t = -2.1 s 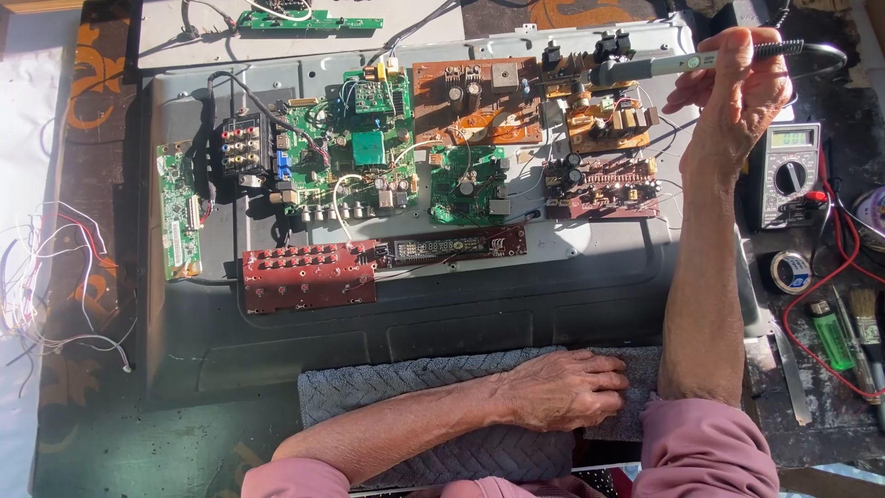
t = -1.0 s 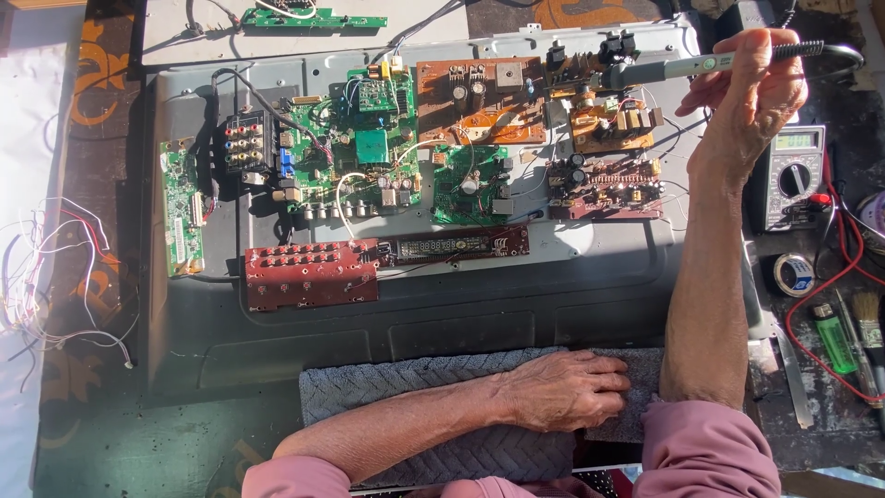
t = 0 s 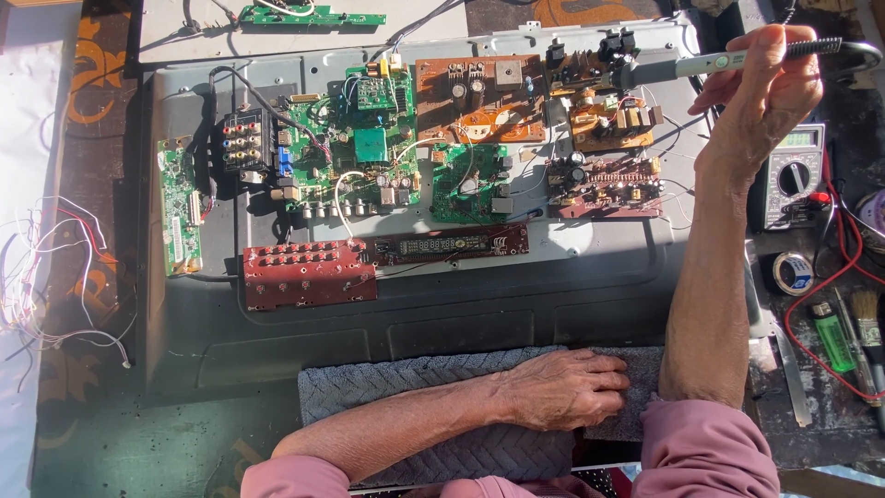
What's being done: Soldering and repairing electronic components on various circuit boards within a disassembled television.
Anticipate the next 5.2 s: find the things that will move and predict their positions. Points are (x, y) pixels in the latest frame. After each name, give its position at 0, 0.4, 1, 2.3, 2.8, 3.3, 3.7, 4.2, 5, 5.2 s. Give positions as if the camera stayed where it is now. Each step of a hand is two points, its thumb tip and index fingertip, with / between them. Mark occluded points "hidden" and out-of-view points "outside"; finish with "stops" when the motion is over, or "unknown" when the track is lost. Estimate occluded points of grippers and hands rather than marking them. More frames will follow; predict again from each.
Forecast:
grey soldering iron: (694, 65) (688, 66) (694, 66) (693, 64) (682, 67) (675, 69) (667, 72) stops
right hand: (769, 43)/(737, 47) (760, 43)/(727, 49) (766, 43)/(737, 51) (766, 47)/(740, 47) (752, 57)/(731, 52) (744, 62)/(729, 51) (734, 64)/(716, 54) (730, 63)/(720, 57) (739, 58)/(715, 57) (729, 58)/(705, 57)

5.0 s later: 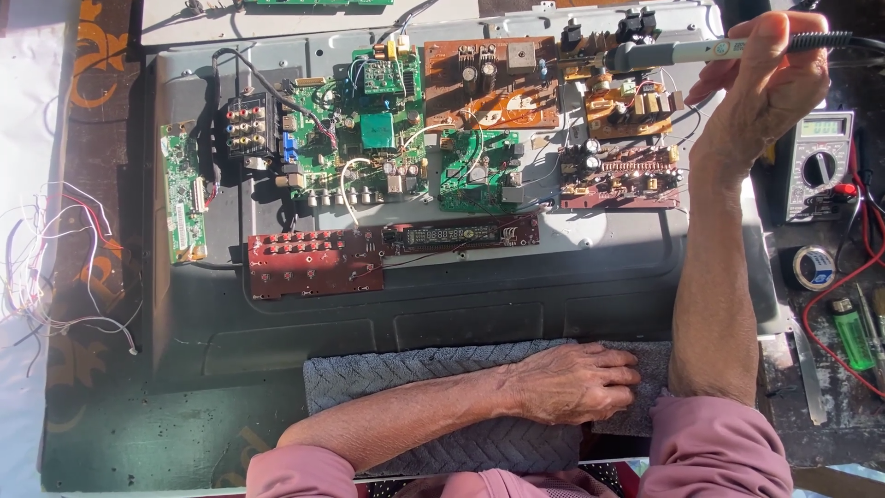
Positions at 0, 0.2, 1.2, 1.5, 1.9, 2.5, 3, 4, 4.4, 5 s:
grey soldering iron: (693, 51) (688, 53) (683, 52) (691, 51) (667, 46) (663, 46) (676, 52) (654, 61) (652, 63) (656, 73)
right hand: (771, 38)/(743, 38) (760, 38)/(732, 38) (752, 39)/(731, 38) (770, 43)/(766, 30) (743, 36)/(724, 34) (732, 36)/(715, 35) (756, 32)/(734, 35) (721, 36)/(697, 47) (708, 38)/(695, 45) (704, 33)/(687, 55)

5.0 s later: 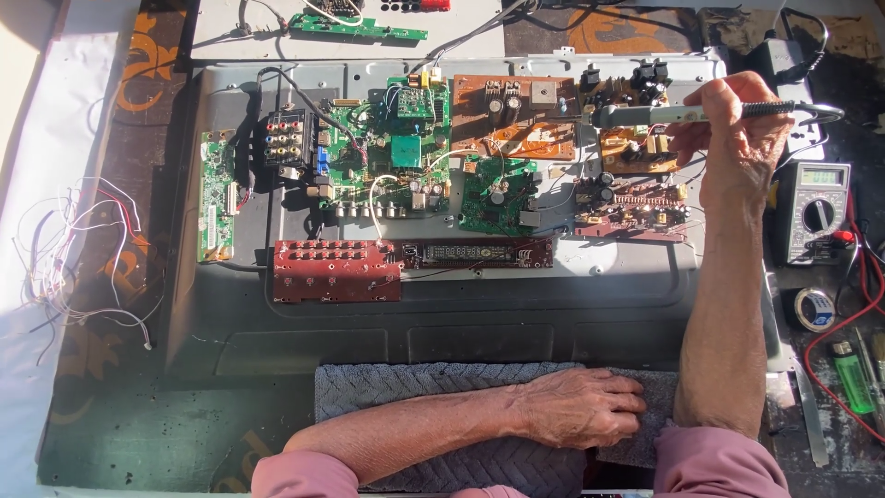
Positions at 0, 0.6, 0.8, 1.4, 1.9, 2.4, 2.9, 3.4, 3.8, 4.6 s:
grey soldering iron: (668, 115) (682, 102) (676, 101) (674, 104) (674, 103) (675, 103) (673, 105) (691, 102) (680, 101) (674, 102)
right hand: (713, 82)/(696, 101) (736, 83)/(725, 95) (730, 82)/(717, 94) (726, 83)/(714, 95) (726, 83)/(714, 95) (724, 80)/(706, 93) (711, 81)/(694, 99) (732, 77)/(717, 94) (719, 78)/(705, 91) (706, 77)/(697, 91)

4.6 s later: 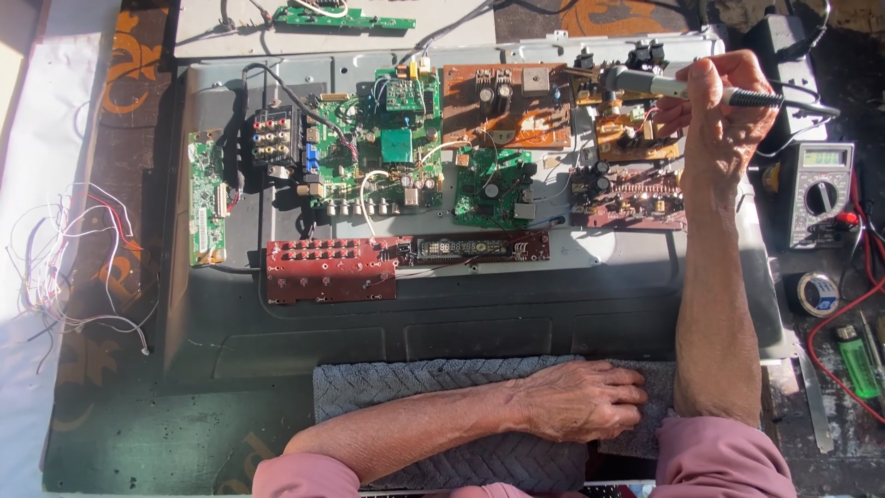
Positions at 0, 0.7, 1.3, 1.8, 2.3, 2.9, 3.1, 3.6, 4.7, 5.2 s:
grey soldering iron: (668, 87) (685, 87) (685, 91) (697, 90) stops
right hand: (700, 60)/(691, 75) (735, 59)/(721, 73) (732, 59)/(718, 75) (750, 57)/(724, 81) (745, 59)/(717, 88) (749, 57)/(720, 86) (748, 57)/(720, 87) (745, 59)/(719, 88) stops

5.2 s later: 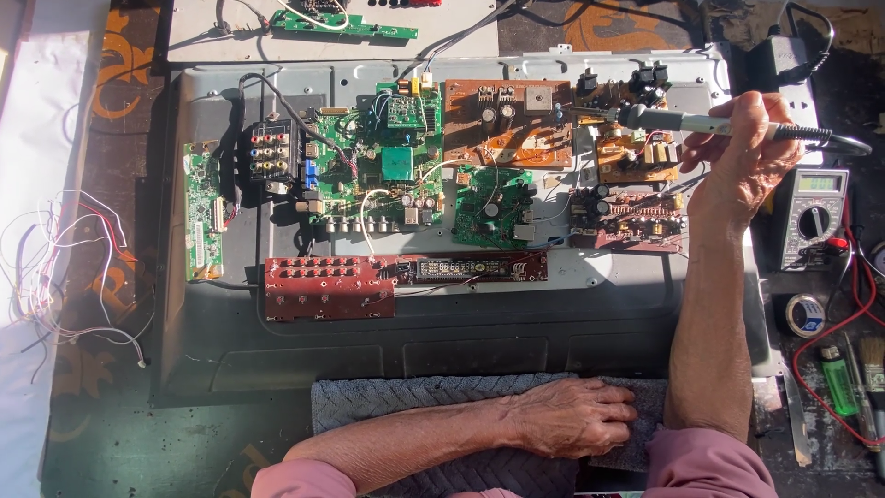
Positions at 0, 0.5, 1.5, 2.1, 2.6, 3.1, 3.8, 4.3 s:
grey soldering iron: (698, 123) (698, 124) (707, 121) (749, 111) (805, 103) (714, 114) (711, 117) (692, 117)
right hand: (750, 99)/(723, 122) (752, 101)/(725, 120) (764, 99)/(748, 112) (811, 104)/(791, 100) outside/(821, 102) (769, 89)/(737, 107) (766, 97)/(736, 108) (747, 97)/(717, 113)

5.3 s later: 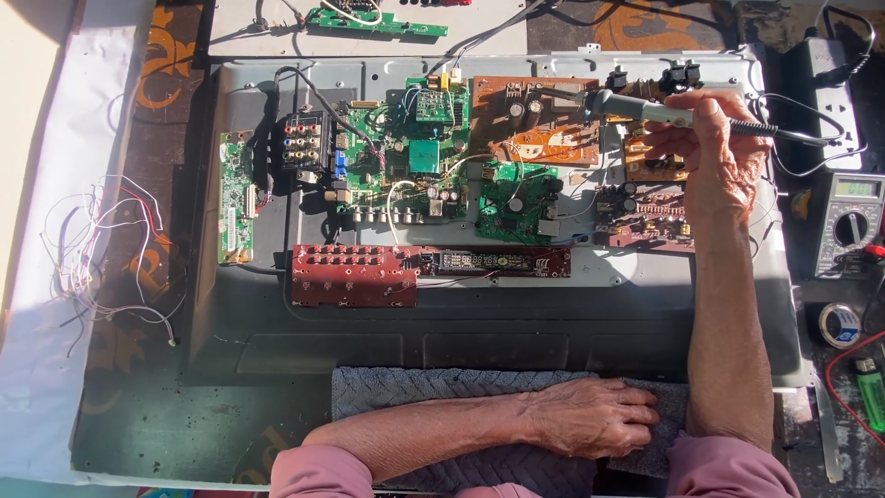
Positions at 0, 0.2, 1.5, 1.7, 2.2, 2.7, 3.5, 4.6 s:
grey soldering iron: (661, 113) (661, 112) (664, 111) (663, 111) (668, 113) (699, 116) (676, 123) (674, 126)
right hand: (702, 103)/(676, 109) (703, 102)/(675, 107) (706, 100)/(683, 107) (702, 103)/(680, 109) (715, 101)/(687, 110) (758, 100)/(723, 116) (726, 105)/(696, 122) (723, 107)/(689, 120)

